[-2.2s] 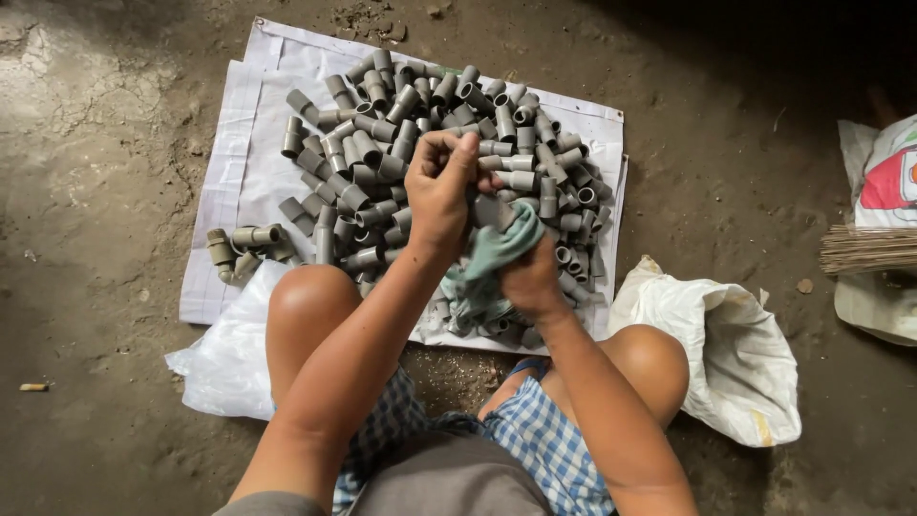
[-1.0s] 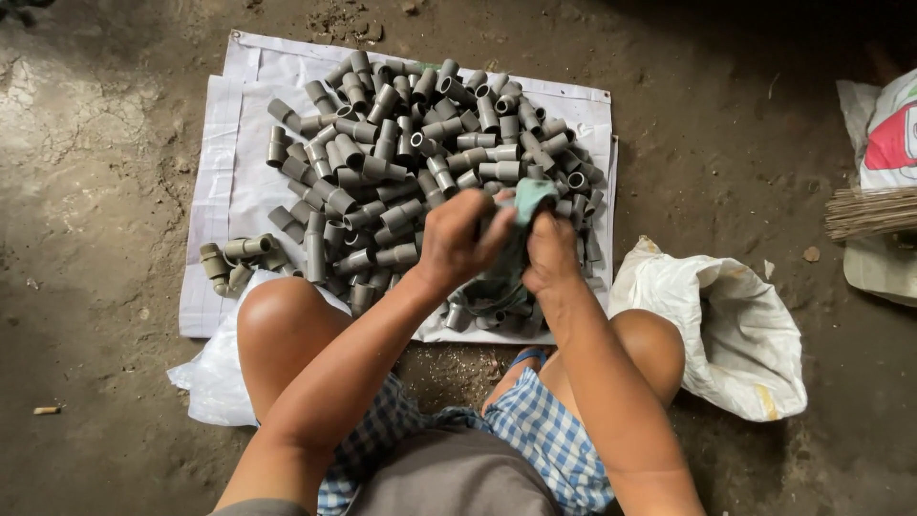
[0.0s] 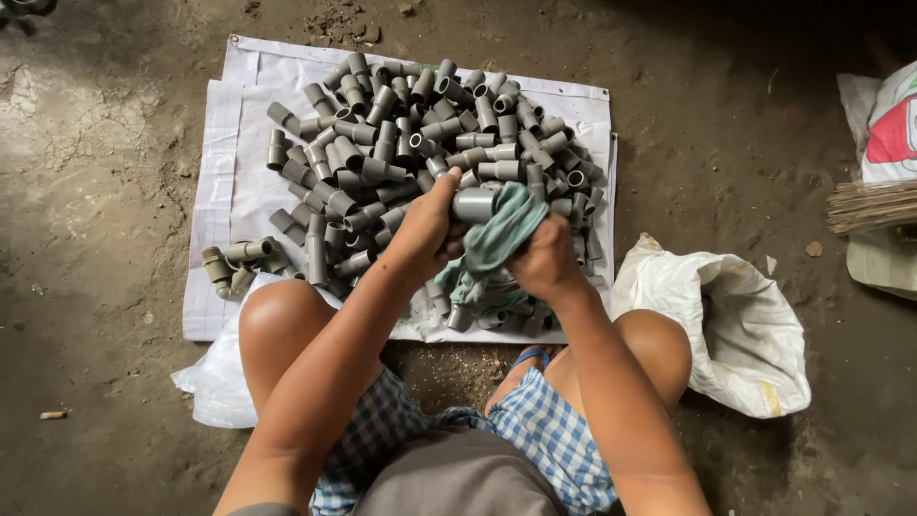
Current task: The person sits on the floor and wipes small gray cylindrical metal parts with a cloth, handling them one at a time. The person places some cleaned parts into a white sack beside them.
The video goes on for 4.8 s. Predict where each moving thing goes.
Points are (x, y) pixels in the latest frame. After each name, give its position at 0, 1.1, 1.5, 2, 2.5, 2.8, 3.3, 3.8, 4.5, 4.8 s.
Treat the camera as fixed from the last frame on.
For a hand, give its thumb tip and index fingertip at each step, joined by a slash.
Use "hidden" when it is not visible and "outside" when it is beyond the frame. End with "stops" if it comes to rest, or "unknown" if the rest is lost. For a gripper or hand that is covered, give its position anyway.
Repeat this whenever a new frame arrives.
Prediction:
teal cleaning cloth: (497, 247) (522, 223) (479, 249) (514, 269) (490, 270) (473, 322) (460, 310) (500, 256) (508, 265) (521, 290)
gray cylindrical pipe fitting: (479, 205) (498, 198) (459, 188) (530, 195) (480, 233) (487, 257) (491, 229) (476, 243) (489, 228) (618, 274)
left hand: (462, 170)/(469, 204) (497, 197)/(511, 176) (446, 177)/(460, 178) (509, 211)/(506, 167) (514, 221)/(501, 228) (541, 291)/(524, 280) (535, 246)/(513, 223) (480, 245)/(476, 239) (524, 223)/(515, 219) (512, 345)/(526, 303)
right hand: (475, 220)/(486, 214) (483, 230)/(484, 231) (486, 273)/(487, 282) (514, 244)/(496, 240) (481, 257)/(486, 254) (459, 291)/(466, 276) (472, 259)/(479, 258) (470, 264)/(485, 284) (470, 280)/(477, 283) (588, 276)/(581, 279)

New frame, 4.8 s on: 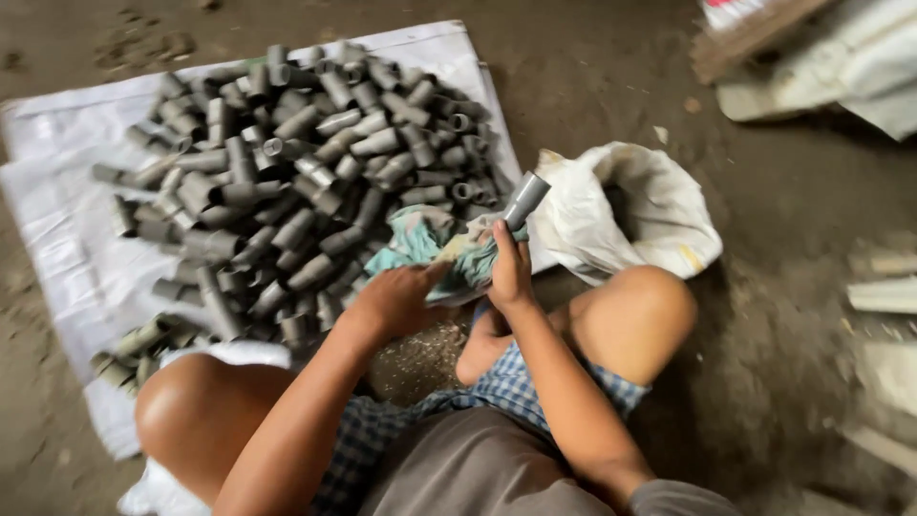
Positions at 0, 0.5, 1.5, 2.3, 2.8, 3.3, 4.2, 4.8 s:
teal cleaning cloth: (441, 255) (486, 258) (546, 114) (493, 100) (431, 149) (368, 204) (399, 233) (369, 226)
gray cylindrical pipe fitting: (523, 202) (624, 209) hidden hidden hidden hidden hidden hidden
gray cylindrical pipe fitting: hidden hidden hidden (350, 153) (376, 160) hidden hidden hidden
left hand: (449, 313)/(448, 268) (427, 301)/(419, 266) (339, 281)/(325, 280) (327, 146)/(342, 161) (340, 147)/(353, 151) (328, 153)/(338, 185) (358, 194)/(354, 223) (323, 173)/(325, 204)
right hand: (495, 217)/(493, 220) (602, 203)/(588, 225) (594, 90)/(581, 41) (519, 41)/(508, 48) (416, 91)/(419, 90) (371, 227)/(397, 225) (392, 269)/(370, 248) (339, 255)/(364, 260)

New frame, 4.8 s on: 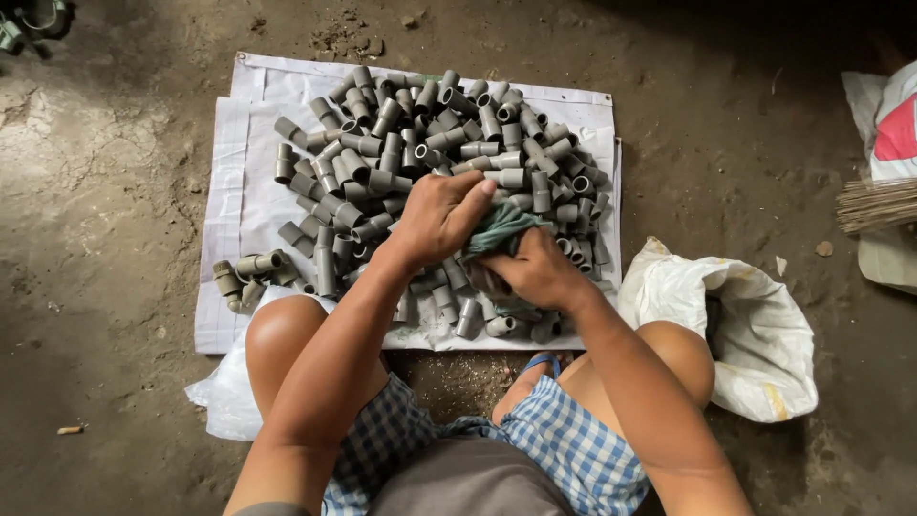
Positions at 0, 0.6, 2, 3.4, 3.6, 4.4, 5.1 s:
teal cleaning cloth: (502, 241) (491, 237) (541, 212) (550, 221) (569, 203) (535, 244) (572, 197)
gray cylindrical pipe fitting: hidden hidden (488, 235) hidden hidden (473, 197) (471, 172)
left hand: (492, 182)/(477, 208) (455, 146)/(485, 176) (504, 185)/(505, 210) (544, 305)/(531, 301) (519, 256)/(513, 265) (455, 167)/(476, 179) (508, 175)/(498, 195)
right hand: (468, 255)/(483, 267) (516, 193)/(489, 234) (569, 166)/(575, 205) (508, 179)/(505, 178) (527, 182)/(525, 180) (482, 210)/(490, 200) (522, 194)/(537, 178)

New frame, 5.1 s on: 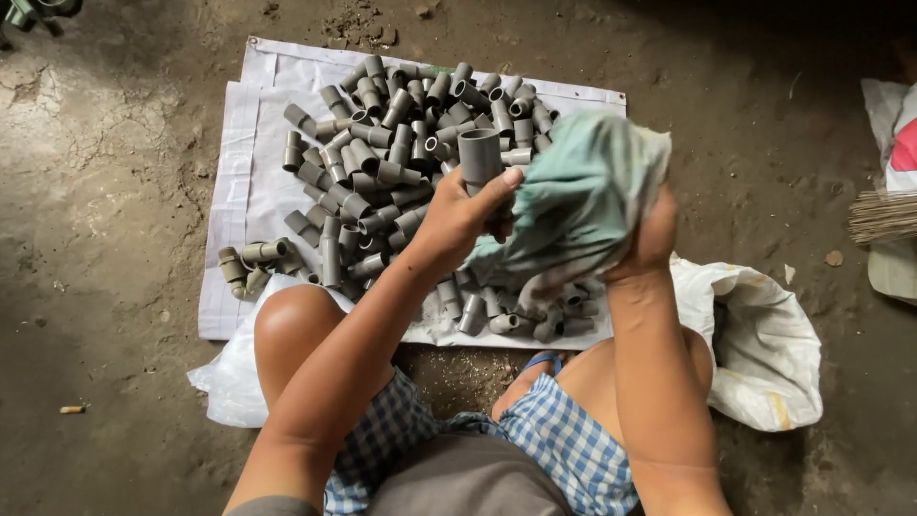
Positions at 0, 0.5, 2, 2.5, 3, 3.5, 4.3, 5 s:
teal cleaning cloth: (585, 198) (514, 186) (700, 201) (577, 190) (488, 273) (472, 280) (460, 266) (460, 283)
gray cylindrical pipe fitting: (483, 169) hidden (501, 200) (499, 191) (496, 225) (488, 222) (459, 207) (468, 207)
left hand: (521, 174)/(510, 193) (516, 217)/(504, 199) (490, 216)/(489, 191) (479, 209)/(482, 187) (470, 213)/(488, 201) (481, 138)/(473, 169) (439, 120)/(440, 145) (485, 179)/(511, 149)
right hand: (533, 193)/(549, 178) (485, 195)/(511, 164) (821, 199)/(790, 127) (604, 170)/(596, 183) (506, 248)/(526, 274) (480, 258)/(492, 278) (464, 280)/(488, 296) (454, 292)/(461, 294)

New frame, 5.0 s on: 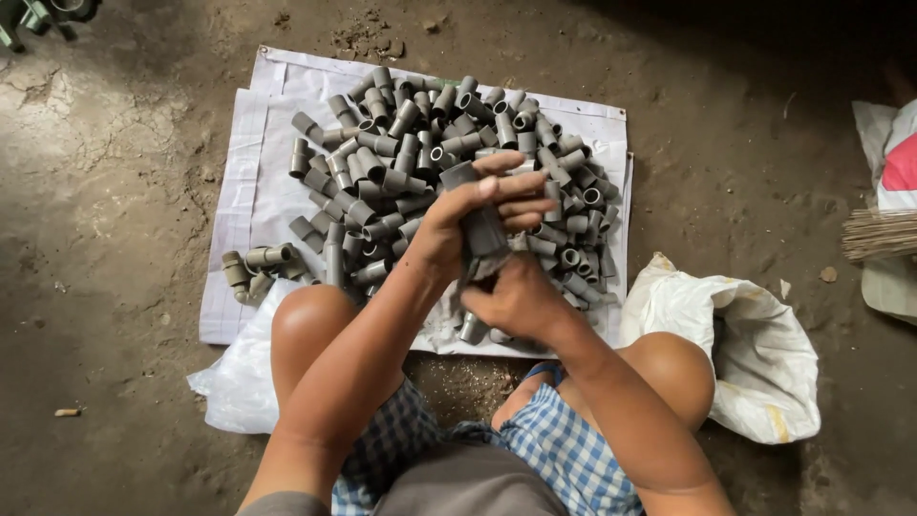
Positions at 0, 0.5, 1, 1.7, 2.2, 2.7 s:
teal cleaning cloth: (464, 287) (479, 262) (497, 230) (502, 220) (527, 218) (571, 214)
gray cylindrical pipe fitting: (476, 212) (475, 195) (483, 196) (498, 216) (511, 232) (525, 203)
left hand: (493, 185)/(519, 156) (514, 176)/(490, 174) (457, 166)/(499, 151) (475, 151)/(523, 171) (563, 248)/(529, 216) (551, 226)/(537, 172)
right hand: (458, 295)/(465, 298) (492, 277)/(501, 274) (491, 255)/(482, 258) (499, 222)/(510, 183) (522, 238)/(504, 232) (570, 206)/(570, 208)

